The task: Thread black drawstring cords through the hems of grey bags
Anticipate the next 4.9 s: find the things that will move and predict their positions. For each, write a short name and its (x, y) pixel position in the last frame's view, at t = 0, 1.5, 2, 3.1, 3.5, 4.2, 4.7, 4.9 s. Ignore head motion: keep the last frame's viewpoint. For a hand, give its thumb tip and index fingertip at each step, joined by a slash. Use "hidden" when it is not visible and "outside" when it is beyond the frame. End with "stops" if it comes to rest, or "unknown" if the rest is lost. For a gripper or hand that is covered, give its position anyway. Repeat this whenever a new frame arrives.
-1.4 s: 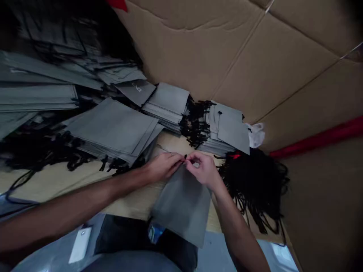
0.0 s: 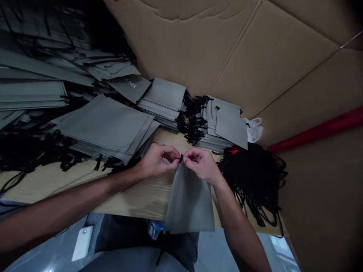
grey INTEX bag with black drawstring: (190, 201) (189, 196) (191, 193) (189, 190) (171, 197) (163, 200) (163, 203) (163, 200)
left hand: (179, 162)/(180, 161) (179, 159)/(178, 159) (180, 157)/(180, 156) (186, 162)/(184, 154) (183, 157)/(186, 159) (182, 162)/(180, 169) (182, 162)/(180, 169) (181, 159)/(179, 165)
right hand: (183, 161)/(183, 161) (184, 157)/(183, 159) (186, 155)/(185, 156) (189, 152)/(187, 154) (179, 160)/(181, 150) (184, 163)/(182, 159) (187, 161)/(187, 159) (187, 161)/(188, 152)

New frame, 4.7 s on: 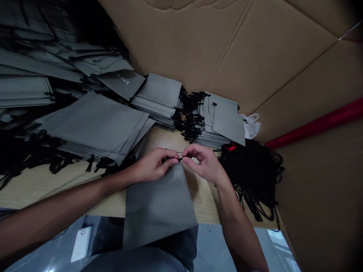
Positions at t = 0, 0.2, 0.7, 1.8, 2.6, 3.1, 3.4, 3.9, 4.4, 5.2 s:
grey INTEX bag with black drawstring: (159, 203) (160, 200) (164, 196) (164, 202) (165, 200) (165, 200) (167, 201) (166, 201) (166, 202) (160, 199)
left hand: (179, 161)/(177, 168) (178, 158)/(176, 164) (180, 157)/(178, 153) (175, 157)/(177, 157) (174, 155)/(177, 156) (175, 155)/(177, 156) (175, 155)/(176, 156) (174, 154)/(177, 151) (174, 156)/(176, 156) (181, 162)/(176, 167)
right hand: (184, 159)/(183, 158) (184, 159)/(184, 151) (182, 155)/(182, 153) (182, 156)/(180, 155) (181, 155)/(180, 153) (181, 155)/(180, 153) (181, 155)/(181, 153) (182, 154)/(182, 153) (181, 155)/(181, 153) (176, 164)/(176, 145)

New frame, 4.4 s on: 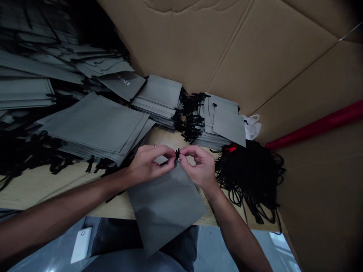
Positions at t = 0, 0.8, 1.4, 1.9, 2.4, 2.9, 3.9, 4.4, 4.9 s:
grey INTEX bag with black drawstring: (165, 203) (159, 201) (158, 200) (159, 198) (159, 198) (162, 196) (160, 195) (157, 199) (157, 203)
left hand: (174, 157)/(175, 157) (180, 163)/(175, 168) (178, 163)/(173, 169) (179, 160)/(176, 165) (180, 161)/(177, 165) (180, 159)/(178, 155) (179, 157)/(177, 160) (177, 160)/(176, 163) (180, 161)/(176, 165)
right hand: (181, 156)/(180, 154) (175, 165)/(176, 146) (180, 162)/(180, 160) (185, 159)/(182, 153) (186, 157)/(184, 157) (183, 158)/(181, 157) (184, 154)/(183, 160) (179, 162)/(178, 160) (182, 162)/(182, 159)

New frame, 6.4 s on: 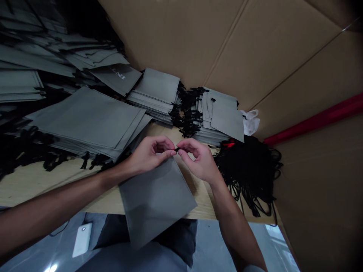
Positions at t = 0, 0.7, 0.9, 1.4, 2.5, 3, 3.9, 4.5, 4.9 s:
grey INTEX bag with black drawstring: (157, 196) (159, 198) (159, 198) (152, 198) (146, 208) (147, 209) (146, 206) (136, 215) (143, 204)
left hand: (180, 155)/(175, 152) (179, 158)/(177, 158) (180, 159)/(177, 163) (177, 161)/(172, 168) (179, 167)/(167, 174) (180, 160)/(171, 169) (181, 164)/(166, 170) (178, 169)/(162, 175) (176, 163)/(172, 173)
right hand: (179, 152)/(177, 148) (180, 157)/(180, 155) (181, 158)/(180, 155) (183, 161)/(179, 159) (181, 163)/(181, 165) (186, 166)/(182, 154) (181, 162)/(182, 161) (180, 161)/(179, 159) (181, 163)/(181, 163)

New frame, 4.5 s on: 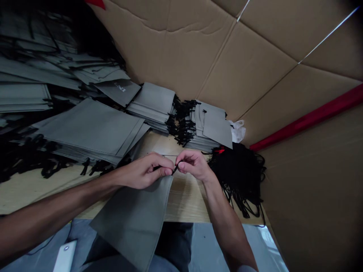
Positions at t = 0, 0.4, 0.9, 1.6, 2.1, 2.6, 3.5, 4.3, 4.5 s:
grey INTEX bag with black drawstring: (136, 215) (142, 207) (140, 215) (138, 217) (149, 204) (151, 199) (153, 197) (159, 199) (159, 199)
left hand: (174, 172)/(160, 179) (172, 167)/(168, 177) (176, 169)/(165, 178) (176, 171)/(163, 180) (175, 161)/(169, 170) (175, 162)/(172, 165) (157, 153)/(165, 154) (175, 163)/(175, 156) (176, 160)/(173, 154)
right hand: (176, 165)/(175, 164) (177, 167)/(176, 168) (180, 162)/(180, 168) (183, 157)/(186, 166) (186, 158)/(186, 154) (182, 155)/(183, 155) (173, 174)/(174, 161) (173, 160)/(175, 152) (172, 159)/(176, 156)

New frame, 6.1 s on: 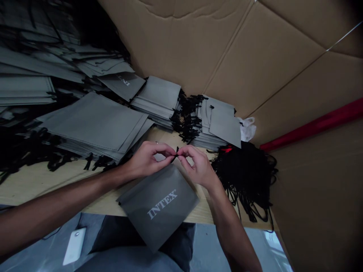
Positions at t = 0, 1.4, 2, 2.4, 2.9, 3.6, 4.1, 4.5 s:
grey INTEX bag with black drawstring: (159, 202) (156, 211) (156, 210) (155, 214) (155, 213) (154, 215) (156, 213) (157, 210)
left hand: (175, 158)/(176, 156) (170, 167)/(173, 167) (171, 168)/(173, 168) (170, 167)/(173, 169) (170, 170)/(171, 171) (169, 171)/(171, 172) (171, 168)/(172, 171) (171, 167)/(171, 168)
right hand: (180, 157)/(177, 156) (176, 168)/(177, 164) (175, 169)/(177, 163) (176, 170)/(176, 166) (174, 172)/(176, 166) (174, 172)/(175, 167) (175, 168)/(176, 164) (175, 166)/(177, 163)

